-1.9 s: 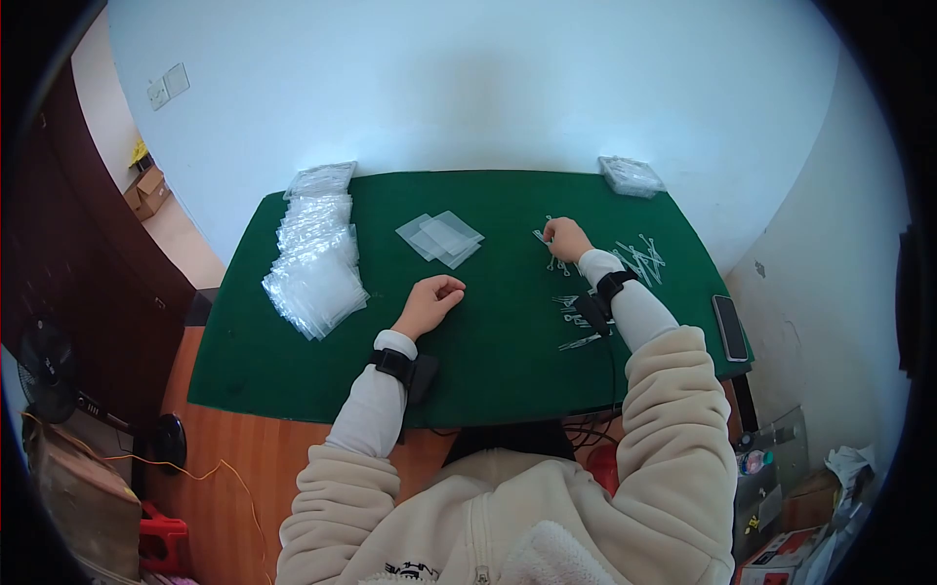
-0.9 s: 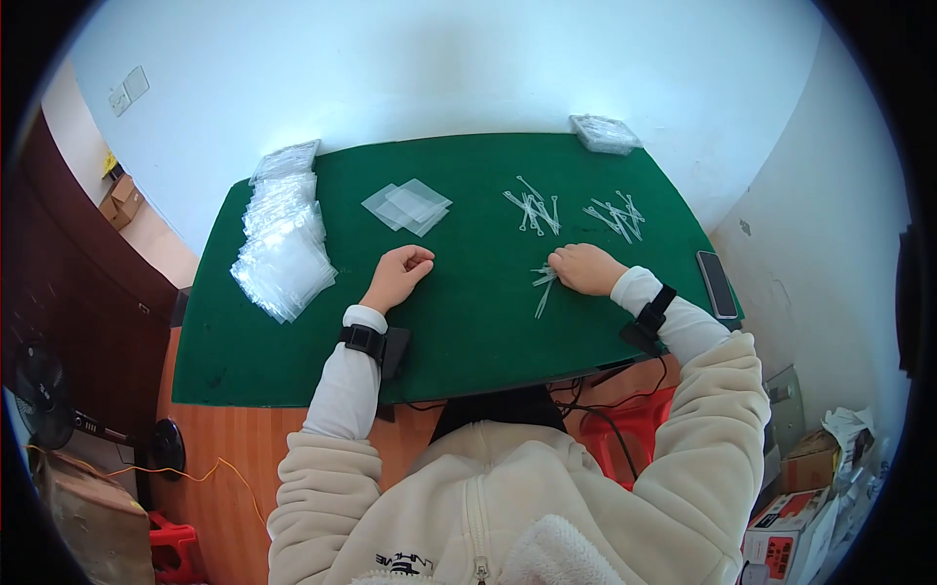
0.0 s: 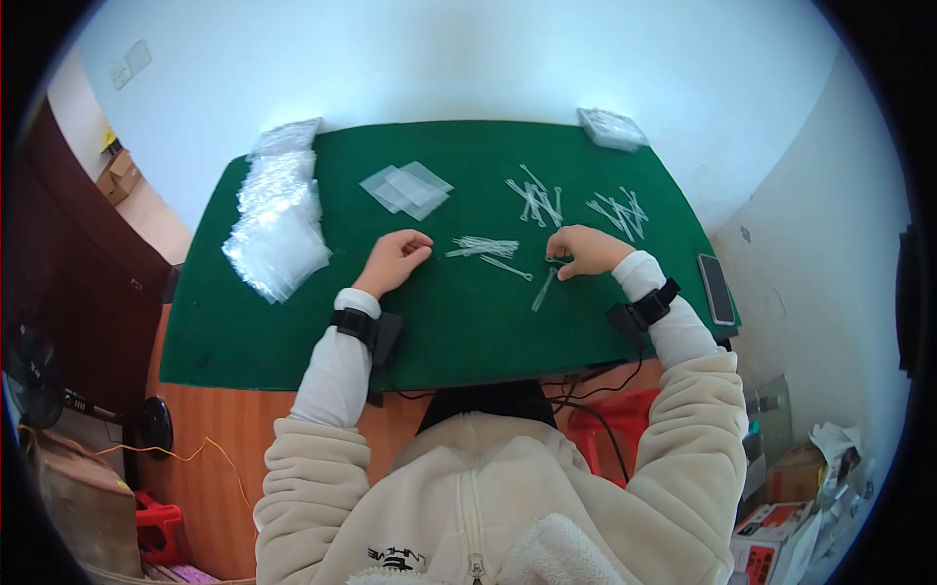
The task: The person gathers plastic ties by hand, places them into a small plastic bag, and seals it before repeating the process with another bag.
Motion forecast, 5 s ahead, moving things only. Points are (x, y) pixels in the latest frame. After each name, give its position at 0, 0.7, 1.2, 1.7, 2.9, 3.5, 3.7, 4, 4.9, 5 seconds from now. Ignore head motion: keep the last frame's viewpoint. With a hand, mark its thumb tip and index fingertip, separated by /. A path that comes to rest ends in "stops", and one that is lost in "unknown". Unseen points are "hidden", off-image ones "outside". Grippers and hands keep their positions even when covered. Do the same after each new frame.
bunch of clear plastic ties: (485, 247) (485, 247) (485, 247) (485, 247) (471, 251) (453, 234) (452, 241) (455, 237) (427, 226) (425, 224)
left hand: (428, 251)/(427, 245) (428, 253)/(428, 247) (431, 246)/(432, 234) (438, 237)/(450, 225) (467, 250)/(483, 259) (450, 234)/(466, 228) (447, 231)/(466, 227) (448, 232)/(469, 230) (429, 227)/(444, 231) (425, 225)/(441, 226)
right hand: (558, 270)/(552, 251) (559, 280)/(560, 274) (477, 229)/(483, 226) (485, 246)/(487, 239) (487, 246)/(482, 234) (474, 258)/(477, 261) (467, 273)/(471, 278) (469, 273)/(472, 278) (513, 272)/(521, 268) (508, 271)/(515, 269)

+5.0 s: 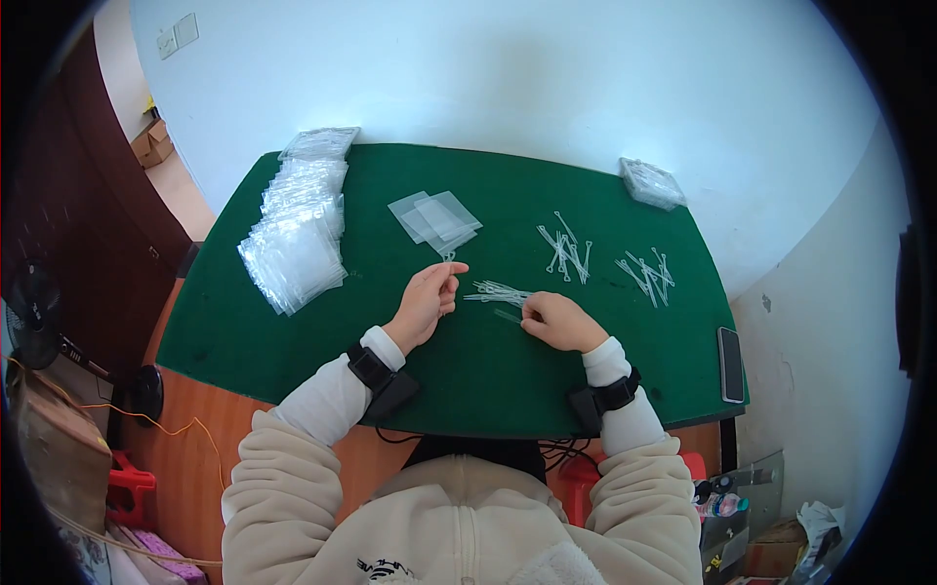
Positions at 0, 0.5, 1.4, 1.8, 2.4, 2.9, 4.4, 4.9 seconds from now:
bunch of clear plastic ties: (448, 265) (482, 310) (489, 303) (443, 262) (432, 253) (484, 295) (492, 297) (446, 257)
left hand: (448, 264)/(464, 268) (487, 309)/(498, 322) (490, 314)/(505, 323) (448, 266)/(464, 268) (434, 256)/(451, 256) (475, 291)/(489, 302) (488, 308)/(497, 321) (450, 263)/(465, 272)
right hand: (525, 324)/(534, 323) (496, 323)/(496, 320) (506, 303)/(502, 293) (514, 302)/(513, 293) (519, 291)/(517, 288) (503, 307)/(495, 295) (507, 302)/(507, 294) (523, 303)/(526, 301)

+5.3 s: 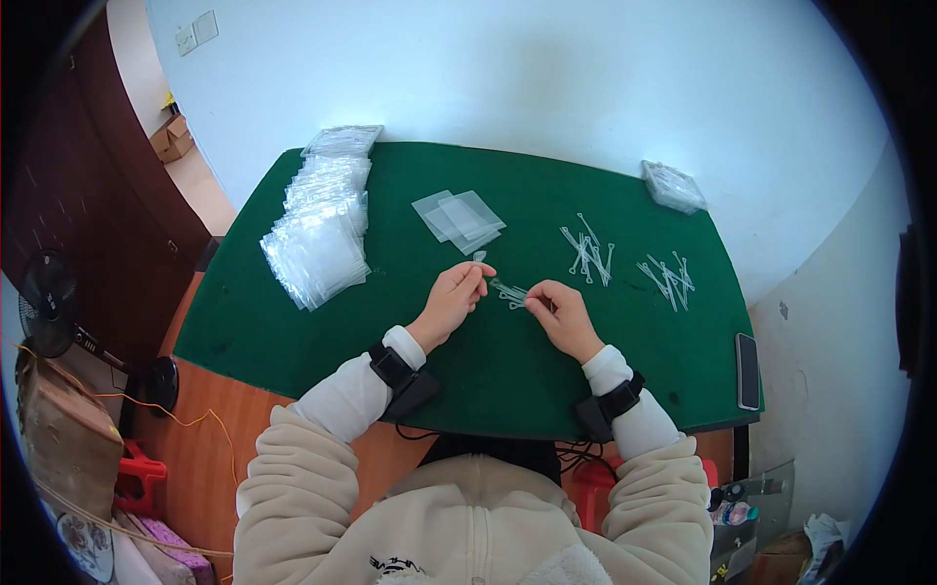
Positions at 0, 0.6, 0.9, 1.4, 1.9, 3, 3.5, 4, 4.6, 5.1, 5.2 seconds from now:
bunch of clear plastic ties: (477, 262) (493, 272) (494, 271) (502, 279) (518, 293) (465, 257) (473, 260) (488, 292) (509, 305) stops
left hand: (480, 266)/(494, 274) (492, 274)/(509, 281) (494, 277)/(514, 283) (503, 290)/(520, 295) (512, 301)/(523, 313) (467, 261)/(480, 269) (477, 270)/(488, 276) (493, 285)/(506, 296) (511, 306)/(524, 319) stops
right hand: (531, 304)/(534, 305) (514, 302)/(510, 306) (516, 301)/(509, 306) (507, 309)/(500, 321) (534, 293)/(532, 288) (541, 299)/(541, 296) (538, 302)/(540, 302) (523, 302)/(522, 281) (528, 297)/(530, 288) stops

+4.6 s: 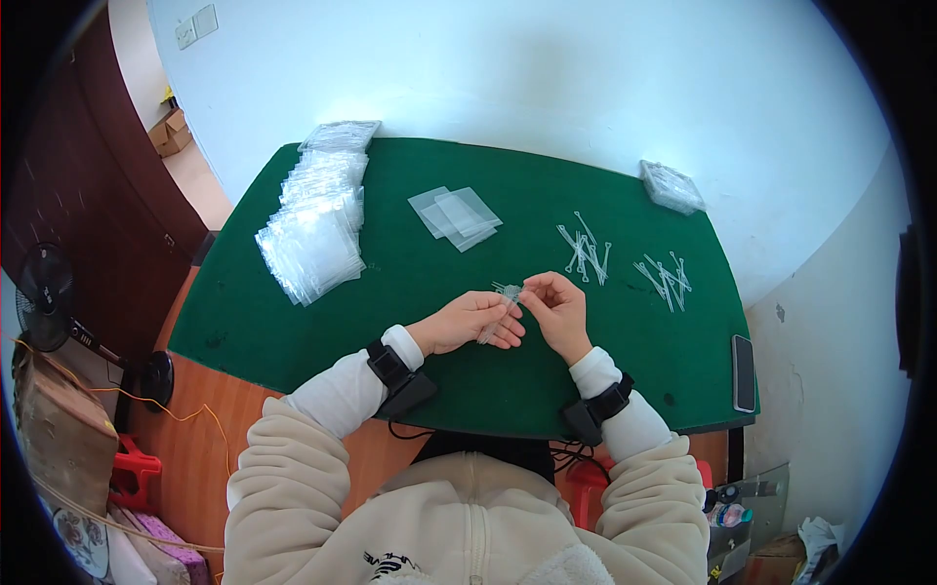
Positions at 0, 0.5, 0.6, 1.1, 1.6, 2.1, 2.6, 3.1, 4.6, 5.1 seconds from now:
bunch of clear plastic ties: (504, 303) (507, 297) (507, 297) (507, 294) (467, 256) (456, 248) (467, 256) (490, 277) (512, 292) (514, 299)
left hand: (506, 303)/(519, 317) (506, 304)/(519, 317) (505, 304)/(519, 316) (502, 302)/(517, 311) (469, 263)/(481, 267) (462, 257)/(475, 258) (471, 262)/(486, 268) (491, 277)/(507, 280) (507, 303)/(521, 308) (509, 311)/(523, 318)
right hand: (524, 295)/(526, 286) (522, 297)/(523, 289) (522, 297)/(523, 289) (524, 295)/(523, 290) (534, 302)/(536, 302) (537, 297)/(539, 297) (527, 287)/(524, 281) (508, 304)/(506, 298) (528, 292)/(525, 288) (528, 290)/(521, 284)

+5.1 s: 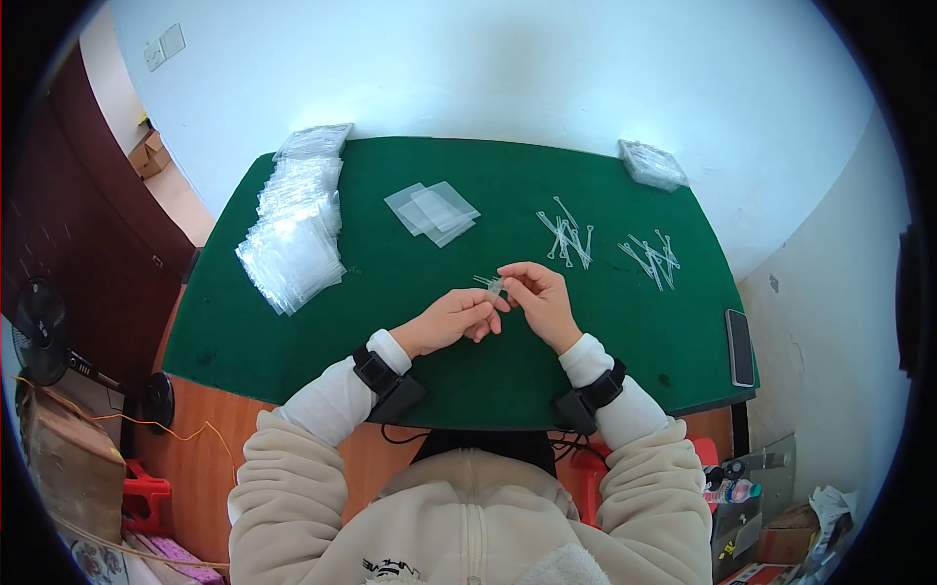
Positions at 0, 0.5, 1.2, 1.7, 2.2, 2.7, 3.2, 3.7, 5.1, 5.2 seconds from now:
bunch of clear plastic ties: (495, 291) (491, 299) (437, 266) (434, 257) (481, 302) (485, 315) (492, 302) (482, 290) (458, 271) (443, 261)
left hand: (491, 303)/(506, 310) (492, 310)/(501, 317) (440, 251)/(453, 253) (440, 254)/(452, 255) (484, 303)/(492, 315) (489, 321)/(498, 335) (492, 313)/(502, 315) (484, 302)/(497, 305) (468, 277)/(480, 282) (448, 259)/(463, 261)
right hand: (508, 280)/(501, 275) (502, 293)/(496, 288) (535, 292)/(538, 295) (524, 282)/(525, 282) (502, 298)/(505, 293) (503, 298)/(506, 286) (502, 300)/(499, 290) (505, 293)/(502, 285) (524, 303)/(524, 301) (523, 301)/(525, 301)

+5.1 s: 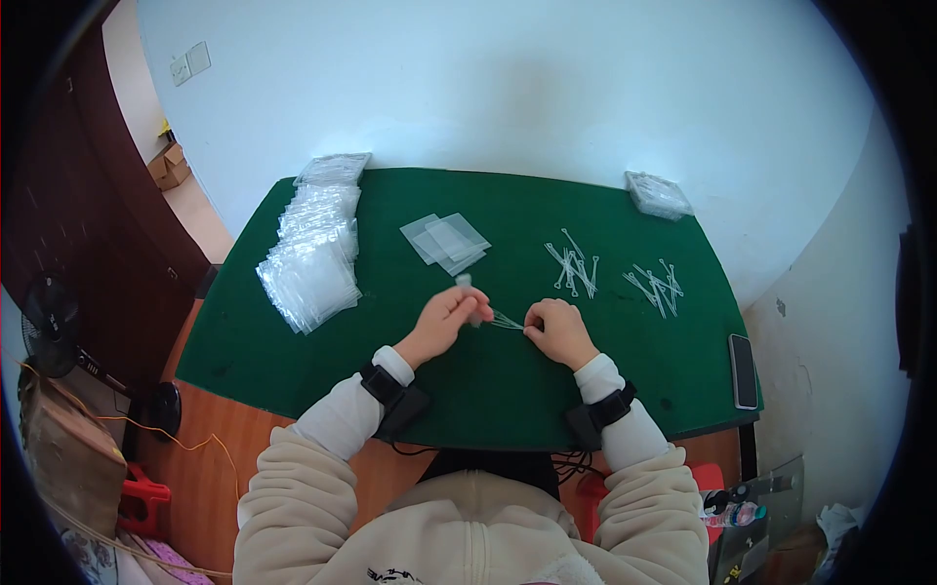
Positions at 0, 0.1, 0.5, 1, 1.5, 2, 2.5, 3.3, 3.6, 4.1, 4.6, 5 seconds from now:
bunch of clear plastic ties: (468, 298) (454, 288) (450, 285) (479, 312) (488, 325) (494, 333) (497, 328) (452, 285) (450, 284) (440, 279) (479, 308) (488, 321)
left hand: (477, 304)/(489, 309) (459, 286)/(473, 289) (450, 280)/(463, 282) (483, 313)/(493, 318) (491, 330)/(503, 335) (496, 344)/(506, 348) (498, 341)/(506, 344) (460, 287)/(470, 286) (457, 284)/(467, 284) (446, 279)/(456, 278) (482, 313)/(491, 316) (492, 329)/(503, 332)
right hand: (530, 330)/(531, 328) (530, 328)/(531, 328) (522, 320)/(522, 320) (512, 322)/(508, 316) (515, 317)/(514, 308) (511, 322)/(507, 314) (508, 326)/(506, 317) (526, 330)/(531, 321) (526, 331)/(531, 328) (514, 325)/(518, 323) (513, 319)/(511, 317) (522, 311)/(518, 307)

